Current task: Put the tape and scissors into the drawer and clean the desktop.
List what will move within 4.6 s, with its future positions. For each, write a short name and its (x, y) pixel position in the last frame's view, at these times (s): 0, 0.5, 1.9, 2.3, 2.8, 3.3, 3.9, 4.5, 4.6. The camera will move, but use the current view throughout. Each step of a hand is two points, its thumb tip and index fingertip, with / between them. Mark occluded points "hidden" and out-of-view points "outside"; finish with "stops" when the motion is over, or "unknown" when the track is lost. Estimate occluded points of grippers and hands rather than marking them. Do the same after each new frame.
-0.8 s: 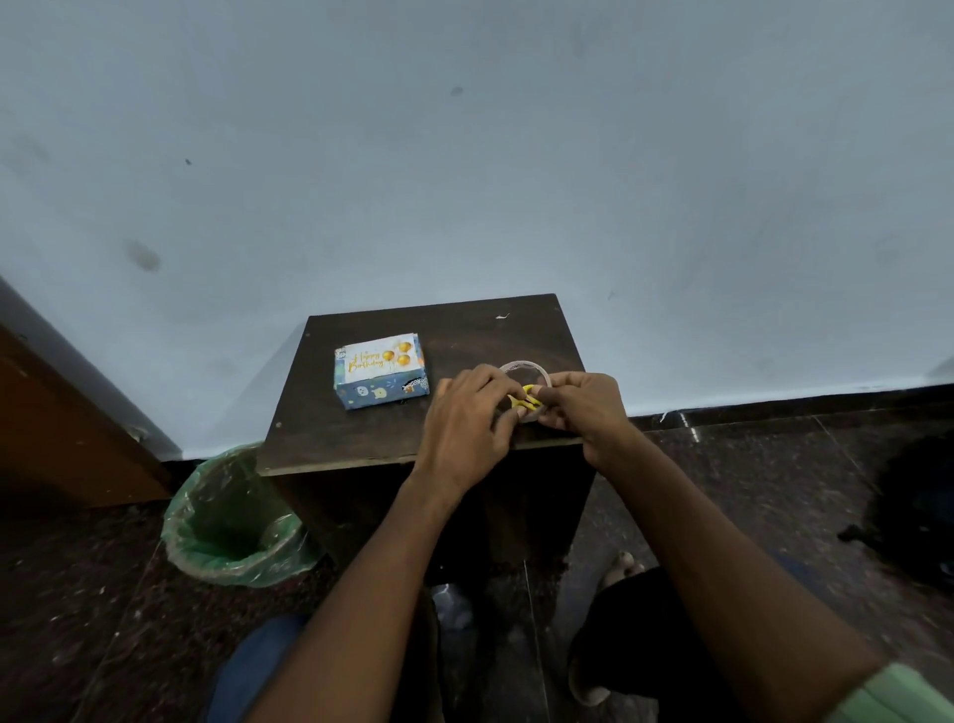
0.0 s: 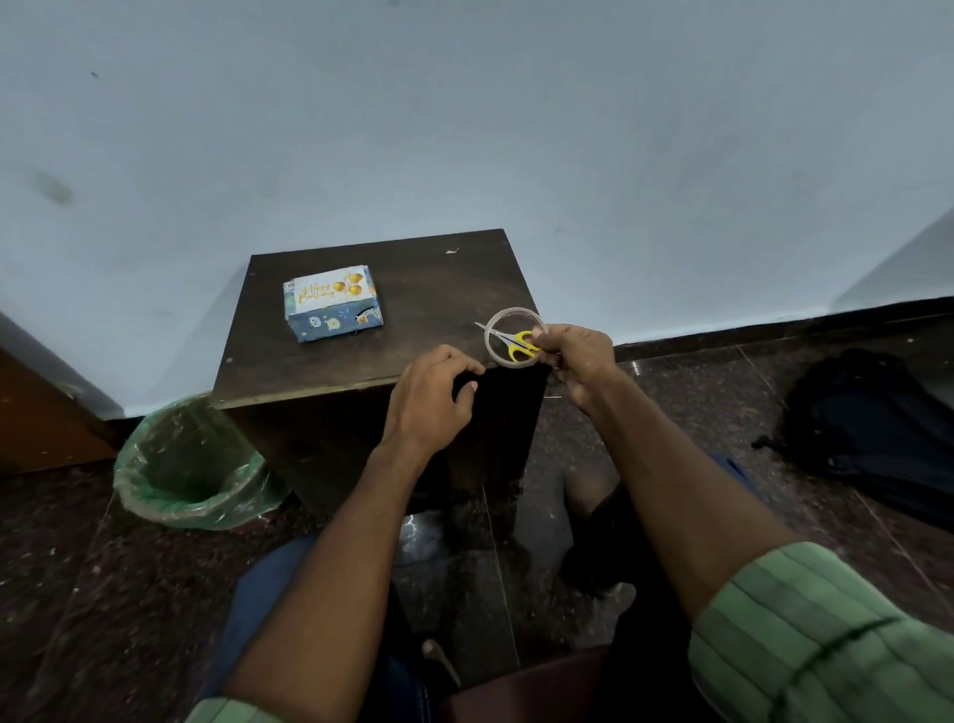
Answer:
clear tape roll and yellow scissors: (514, 338) (518, 352) (548, 421) (525, 424) (498, 421) (494, 405) stops
dark wooden cabinet door: (373, 444) (375, 448) (427, 503) (412, 513) (416, 490) (412, 488) (410, 496) (393, 470) (391, 463)
left hand: (472, 384)/(480, 371) (483, 386)/(490, 373) (492, 439)/(501, 439) (486, 480)/(489, 470) (482, 459)/(471, 442) (483, 455)/(475, 443) (486, 461)/(472, 413) (491, 413)/(466, 344) (490, 407)/(476, 339)
right hand: (533, 341)/(534, 337) (534, 350)/(536, 352) (550, 421)/(558, 420) (533, 430)/(528, 424) (506, 441)/(505, 440) (504, 429)/(500, 426) (538, 419)/(525, 415) (581, 361)/(560, 380) (591, 355)/(561, 372)

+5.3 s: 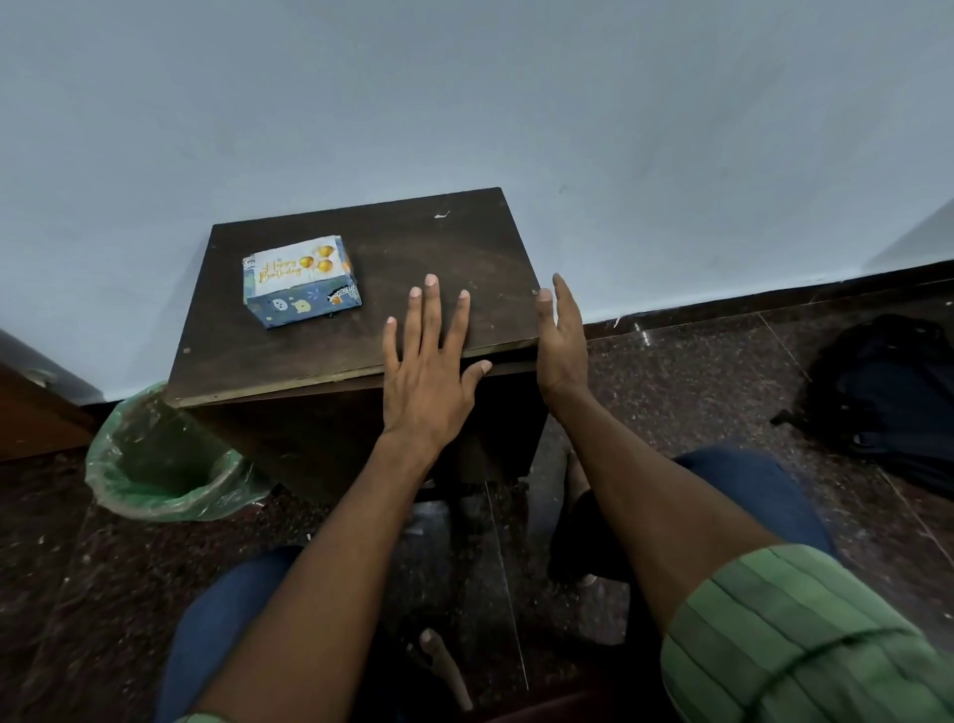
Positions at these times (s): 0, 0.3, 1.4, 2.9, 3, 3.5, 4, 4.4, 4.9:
dark wooden cabinet door: (364, 441) (384, 434) stops
small white scrap: (441, 215) (441, 215) (434, 206) (164, 261) hidden hidden hidden hidden hidden
blue and white birthday gift box: (300, 282) (300, 282) (300, 282) (300, 282) (300, 282) (300, 282) (300, 282) (300, 282) (341, 273)
left hand: (484, 356)/(453, 289) (485, 355)/(465, 284) (426, 220)/(427, 209) (164, 265)/(173, 267) (126, 292)/(136, 294) (78, 384)/(87, 389) (101, 387)/(107, 397) (142, 289)/(152, 299) (333, 284)/(304, 245)
right hand: (544, 287)/(555, 278) (565, 264)/(574, 268) (467, 230)/(452, 225) (234, 260)/(201, 250) (202, 289)/(162, 275) (128, 365)/(94, 370) (145, 359)/(114, 365) (197, 281)/(170, 280) (377, 291)/(351, 235)

